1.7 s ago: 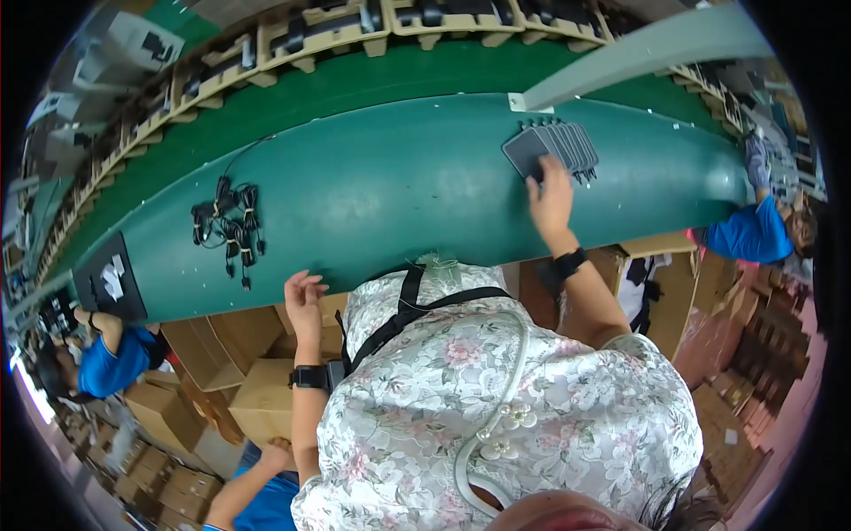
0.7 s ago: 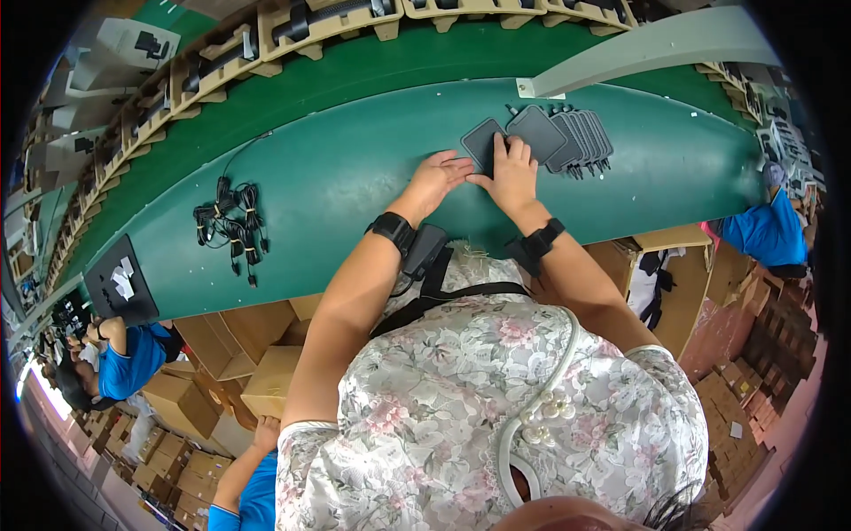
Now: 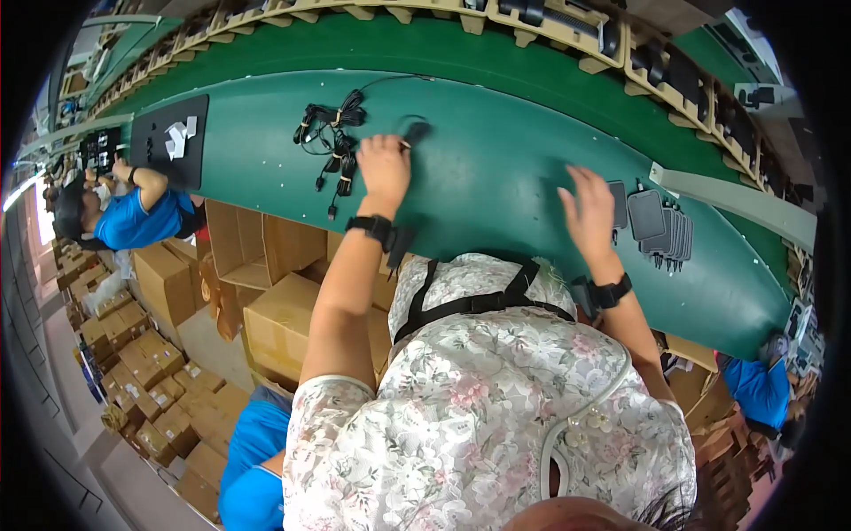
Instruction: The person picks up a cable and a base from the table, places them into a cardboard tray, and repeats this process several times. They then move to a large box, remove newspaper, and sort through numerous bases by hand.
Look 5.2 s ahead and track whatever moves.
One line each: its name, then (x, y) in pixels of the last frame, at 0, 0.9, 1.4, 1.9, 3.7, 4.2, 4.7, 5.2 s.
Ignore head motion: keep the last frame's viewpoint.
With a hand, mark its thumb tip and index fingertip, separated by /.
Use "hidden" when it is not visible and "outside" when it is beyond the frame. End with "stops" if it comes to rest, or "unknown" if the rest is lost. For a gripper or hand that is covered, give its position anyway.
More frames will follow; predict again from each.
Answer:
dark gray square base: (616, 203) (616, 203) (616, 203) (616, 203) (649, 128) (652, 59) hidden hidden
coiled black USB cable: (407, 138) (571, 203) (699, 76) (675, 74) hidden hidden hidden hidden
coiled black USB cable: (347, 170) (347, 170) (347, 170) (347, 170) (362, 153) (373, 171) (419, 172) (473, 140)
coiled black USB cable: (335, 157) (335, 157) (335, 157) (335, 157) hidden (361, 159) (405, 173) (477, 154)
left hand: (405, 154)/(398, 145) (556, 203)/(556, 201) (482, 205)/(481, 187) (468, 212)/(465, 195) (363, 164)/(344, 140) (370, 183)/(352, 166) (415, 184)/(397, 175) (486, 163)/(443, 127)
right hand: (559, 195)/(573, 166) (571, 210)/(577, 193) (701, 84)/(708, 81) (671, 71)/(679, 77) (653, 137)/(659, 132) (654, 53)/(673, 49) (466, 164)/(455, 151) (479, 136)/(470, 121)

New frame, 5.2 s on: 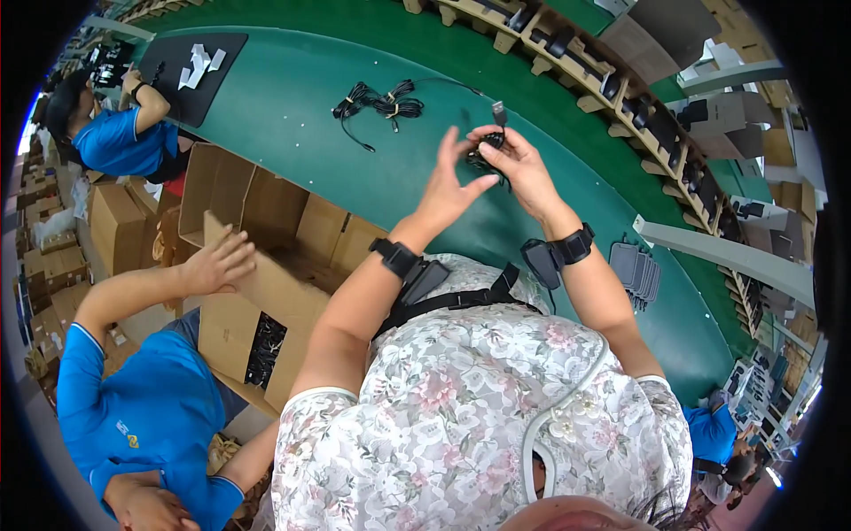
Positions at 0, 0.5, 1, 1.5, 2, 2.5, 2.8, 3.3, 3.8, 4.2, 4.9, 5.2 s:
dark gray square base: (624, 263) (624, 263) (624, 263) (624, 263) (624, 263) (624, 263) (624, 263) (624, 263) (624, 263) (605, 237) (564, 193) (596, 149)
coiled black USB cable: (491, 143) (509, 153) (501, 140) (549, 171) (660, 110) (644, 107) (630, 100) hidden hidden hidden hidden hidden
coiled black USB cable: (481, 162) (479, 190) (479, 190) (507, 186) (505, 188) (505, 188) (506, 191) (495, 197) (479, 194) (474, 189) (502, 175) (509, 160)
left hand: (482, 175)/(453, 132) (480, 182)/(460, 157) (482, 170)/(447, 134) (522, 208)/(516, 210) (497, 171)/(500, 143) (474, 186)/(473, 159) (492, 195)/(498, 169) (480, 202)/(491, 187) (463, 200)/(472, 188) (455, 194)/(465, 182) (516, 188)/(505, 187) (523, 174)/(511, 171)
right hand: (486, 148)/(481, 132) (511, 150)/(518, 135) (508, 146)/(508, 125) (553, 179)/(548, 167) (656, 123)/(659, 121) (652, 110)/(655, 110) (638, 101)/(642, 100) (642, 106)/(649, 101) (644, 128)/(649, 110) (583, 251)/(612, 239) (547, 208)/(547, 190) (589, 151)/(593, 142)

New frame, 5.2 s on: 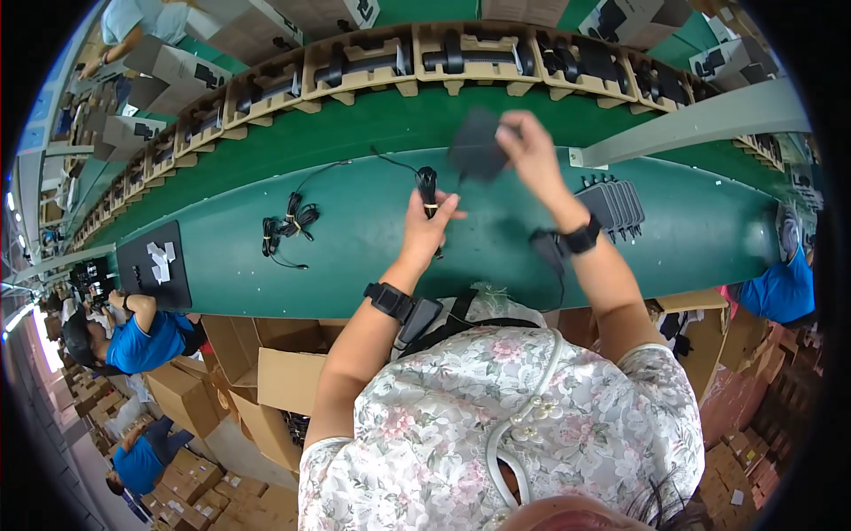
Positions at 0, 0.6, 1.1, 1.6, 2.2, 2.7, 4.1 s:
dark gray square base: (479, 146) (499, 47) (479, 40) (479, 40) (479, 40) (479, 40) hidden
dark gray square base: (594, 208) (594, 208) (594, 208) (594, 208) (594, 208) hidden (560, 186)
coiled black USB cable: (428, 195) (384, 223) (420, 219) (472, 98) (493, 19) (518, 20) hidden
coiled black USB cable: (304, 218) (304, 218) (304, 218) (304, 218) (304, 218) (327, 222) (396, 233)
left hand: (451, 199)/(439, 202) (391, 241)/(386, 226) (421, 237)/(411, 220) (412, 229)/(380, 193) (360, 272)/(338, 256) (327, 233)/(301, 218) (391, 246)/(386, 230)
right hand: (503, 129)/(503, 115) (486, 48)/(470, 26) (428, 204)/(405, 188) (478, 105)/(474, 90) (492, 23)/(495, 16) (516, 27)/(523, 18) (560, 188)/(563, 184)

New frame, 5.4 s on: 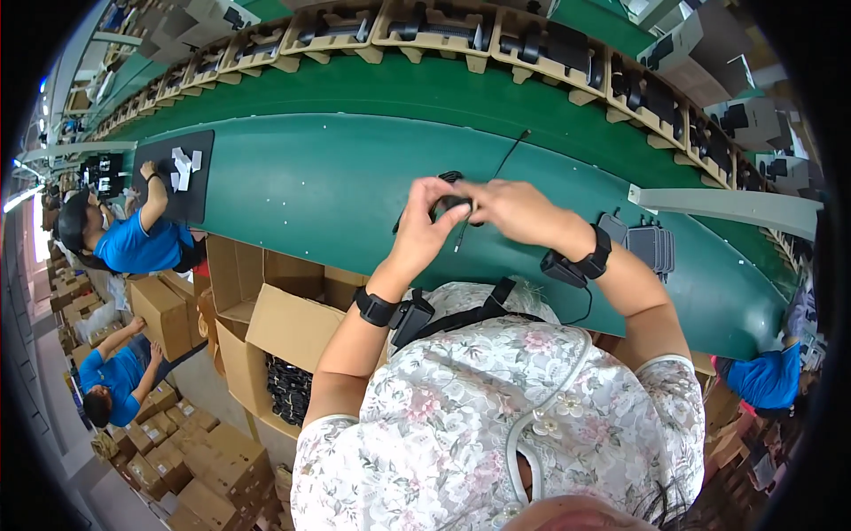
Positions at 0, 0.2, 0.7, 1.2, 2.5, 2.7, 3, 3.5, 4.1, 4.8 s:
dark gray square base: (610, 230) (610, 230) (610, 230) (610, 230) (610, 230) (610, 230) (610, 230) (610, 230) (595, 228) (542, 223)
coiled black USB cable: (453, 204) (517, 146) (486, 207) (557, 40) hidden hidden hidden hidden hidden hidden
coiled black USB cable: (488, 206) (488, 206) (488, 206) (488, 206) (488, 206) (488, 206) (488, 206) (488, 206) (495, 211) (459, 200)
coiled black USB cable: (445, 178) (445, 178) (445, 178) (445, 178) (445, 178) (445, 178) (445, 178) (463, 181) (461, 191) (418, 178)
left hand: (459, 203)/(440, 176) (482, 203)/(463, 172) (487, 202)/(491, 198) (429, 231)/(421, 223) (379, 373)/(364, 386) (381, 376)/(366, 387) (365, 390)/(356, 392) (445, 205)/(443, 183) (487, 226)/(482, 197) (444, 211)/(445, 199)
right hand: (478, 214)/(466, 181) (514, 155)/(503, 148) (500, 209)/(499, 180) (563, 33)/(565, 28) (570, 42)/(576, 32) (577, 52)/(581, 40) (584, 69)/(577, 48) (581, 97)/(580, 74) (579, 250)/(601, 232) (542, 232)/(577, 214)

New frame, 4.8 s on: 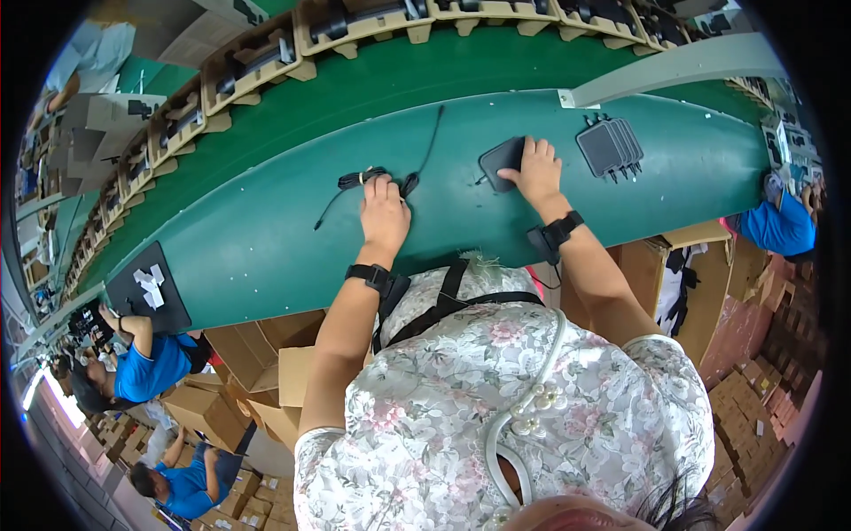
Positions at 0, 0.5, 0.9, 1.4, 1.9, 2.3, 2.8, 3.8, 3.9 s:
dark gray square base: (504, 163) (479, 172) (438, 57) (415, 17) outside outside hidden hidden hidden
coiled black USB cable: (407, 186) (387, 185) (385, 192) (354, 217) (353, 203) (398, 209) outside hidden hidden
left hand: (400, 202)/(395, 191) (395, 194)/(384, 185) (399, 202)/(390, 190) (368, 230)/(373, 220) (366, 210)/(365, 192) (421, 208)/(390, 184) (384, 236)/(349, 227) (347, 268)/(325, 254) (344, 280)/(322, 269)
right hand: (508, 170)/(534, 134) (481, 180)/(507, 141) (457, 29)/(452, 17) outside (357, 181)/(339, 169) (409, 201)/(396, 185) outside outside outside

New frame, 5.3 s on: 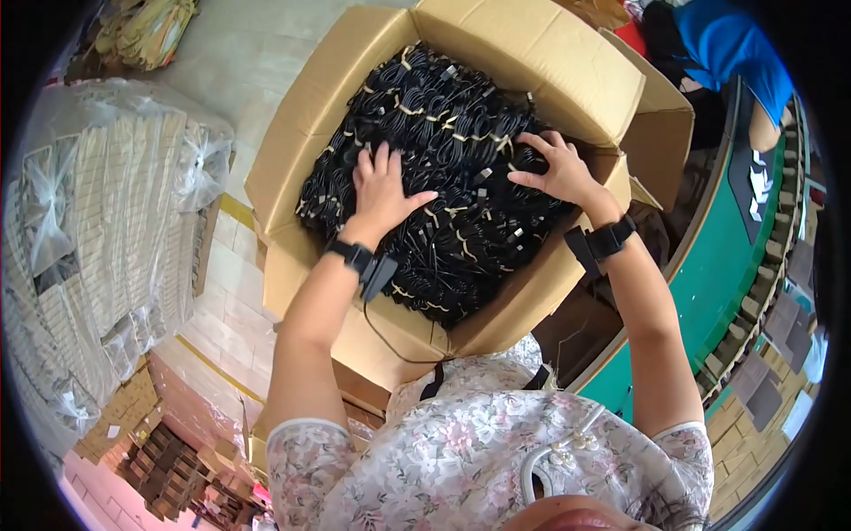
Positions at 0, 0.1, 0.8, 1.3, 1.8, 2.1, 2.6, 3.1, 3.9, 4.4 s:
large bunch of black cables: (445, 166) (445, 166) (455, 177) (455, 174) (424, 205) (377, 211) (331, 204) (397, 215) (696, 353) (660, 322)
left hand: (431, 192)/(395, 152) (433, 184)/(397, 147) (427, 199)/(418, 158) (430, 197)/(427, 165) (395, 212)/(381, 185) (338, 221)/(311, 185) (216, 155)/(195, 84) (340, 201)/(320, 149) (760, 346)/(788, 324) (671, 292)/(686, 277)
right hand: (515, 173)/(527, 130) (515, 171)/(524, 130) (526, 174)/(528, 138) (519, 185)/(521, 147) (426, 232)/(440, 195) (379, 254)/(397, 193) (303, 225)/(296, 56) (387, 238)/(427, 162) (731, 443)/(763, 430) (665, 325)/(670, 324)

